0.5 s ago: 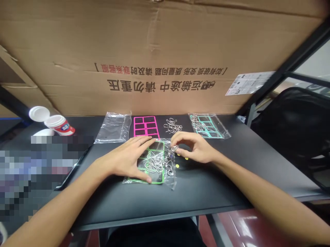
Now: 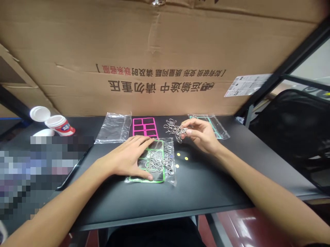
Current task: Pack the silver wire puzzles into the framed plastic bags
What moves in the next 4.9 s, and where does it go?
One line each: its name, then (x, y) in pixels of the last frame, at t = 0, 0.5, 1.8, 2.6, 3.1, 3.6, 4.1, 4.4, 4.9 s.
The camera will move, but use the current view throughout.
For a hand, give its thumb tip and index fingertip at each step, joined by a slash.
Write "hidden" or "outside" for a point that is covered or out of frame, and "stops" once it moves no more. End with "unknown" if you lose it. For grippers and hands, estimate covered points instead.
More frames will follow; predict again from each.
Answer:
small silver wire puzzle: hidden hidden hidden (167, 150) (169, 149) (172, 137) hidden hidden hidden
right hand: (184, 132)/(185, 128) (184, 129)/(182, 121) (180, 138)/(175, 136) (175, 155)/(167, 152) (174, 152)/(167, 149) (180, 144)/(173, 140) (179, 158)/(171, 160) (177, 152)/(175, 155) (179, 156)/(172, 157)

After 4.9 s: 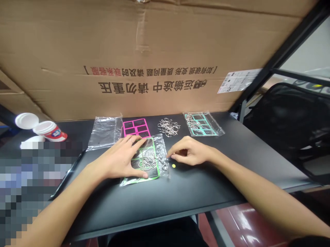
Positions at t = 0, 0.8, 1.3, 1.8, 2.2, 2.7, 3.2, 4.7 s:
small silver wire puzzle: (168, 157) (167, 138) hidden hidden hidden hidden hidden hidden
right hand: (174, 157)/(168, 158) (172, 144)/(166, 143) (169, 160)/(165, 161) (170, 154)/(162, 150) (169, 162)/(164, 163) (171, 162)/(173, 162) (173, 156)/(169, 156) (170, 159)/(168, 160)

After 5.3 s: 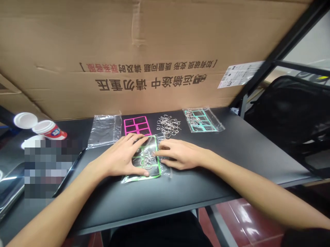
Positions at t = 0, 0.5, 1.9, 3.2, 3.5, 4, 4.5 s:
small cluster of silver wire puzzles: hidden hidden (145, 164) (145, 164) (145, 164) (148, 163) (158, 159)
left hand: (149, 175)/(150, 138) (150, 175)/(149, 138) (149, 176)/(150, 139) (150, 175)/(149, 138) (150, 175)/(150, 138) (151, 177)/(150, 137) (148, 185)/(152, 140)
right hand: (163, 162)/(154, 156) (169, 155)/(169, 153) (163, 163)/(160, 160) (164, 155)/(164, 153) (169, 139)/(168, 138) (159, 173)/(143, 166) (160, 168)/(155, 164)

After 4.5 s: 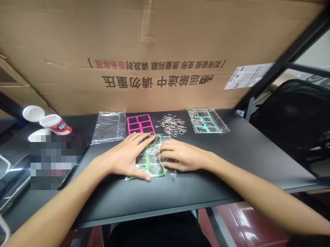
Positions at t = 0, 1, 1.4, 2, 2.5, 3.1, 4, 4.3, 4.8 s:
small cluster of silver wire puzzles: (161, 158) (174, 135) (174, 137) hidden hidden hidden hidden hidden hidden
small silver wire puzzle: hidden (163, 154) (163, 154) (164, 155) (167, 153) (169, 151) (176, 153) (176, 136) hidden
left hand: (151, 182)/(156, 138) (151, 181)/(155, 137) (150, 181)/(155, 137) (150, 180)/(155, 137) (151, 180)/(155, 137) (150, 180)/(155, 137) (150, 179)/(155, 137) (150, 180)/(156, 135) (154, 169)/(154, 127)
right hand: (163, 166)/(158, 162) (176, 133)/(174, 135) (180, 138)/(174, 137) (173, 156)/(164, 157) (174, 155)/(170, 155) (177, 152)/(171, 151) (178, 153)/(177, 156) (180, 138)/(179, 141) (168, 145)/(167, 139)

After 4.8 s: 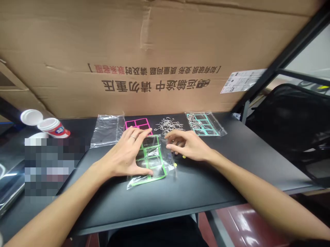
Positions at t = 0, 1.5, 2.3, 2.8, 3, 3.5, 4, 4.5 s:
green-framed black label sheet: (147, 160) (151, 133) (143, 123) (151, 116) (143, 126) (139, 131) stops
clear plastic bag: (152, 160) (155, 133) (137, 120) (109, 122) (105, 127) (107, 129) (108, 128) (108, 131)
plastic bag with teal-framed sheet: (205, 123) (205, 123) (205, 123) (205, 123) (205, 123) (202, 124) (204, 129) (207, 141)
left hand: (154, 173)/(153, 130) (149, 142)/(137, 133) (118, 120)/(112, 124) (92, 119)/(88, 116) (89, 126)/(81, 114) (118, 133)/(116, 128) (122, 132)/(121, 124) (125, 132)/(130, 127)
right hand: (167, 148)/(166, 143) (165, 143)/(170, 147) (155, 137)/(159, 133) (156, 133)/(162, 126) (149, 135)/(153, 129) (198, 116)/(204, 113) unknown

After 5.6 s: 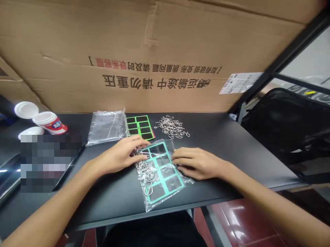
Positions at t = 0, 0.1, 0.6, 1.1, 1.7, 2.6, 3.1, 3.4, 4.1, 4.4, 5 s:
plastic bag with teal-framed sheet: (161, 173) (158, 173) (145, 167) (146, 165) (144, 165) (148, 165) stops
silver wire ring puzzle: hidden hidden hidden hidden hidden (170, 157) (171, 159) (171, 159) (169, 154) (171, 135) hidden
left hand: (148, 157)/(151, 146) (147, 152)/(151, 145) (139, 138)/(138, 142) (140, 134)/(138, 132) (141, 142)/(143, 139) (149, 156)/(158, 155) (149, 154)/(156, 155) (149, 155)/(154, 154) (146, 150)/(150, 152) stops
right hand: (180, 170)/(170, 167) (178, 172)/(165, 162) (160, 178)/(148, 142) (165, 185)/(155, 138) (165, 172)/(157, 158) (174, 157)/(169, 156) (175, 139)/(172, 140) (180, 142)/(175, 142) (179, 152)/(171, 154) (179, 144)/(169, 140) (169, 153)/(168, 151)

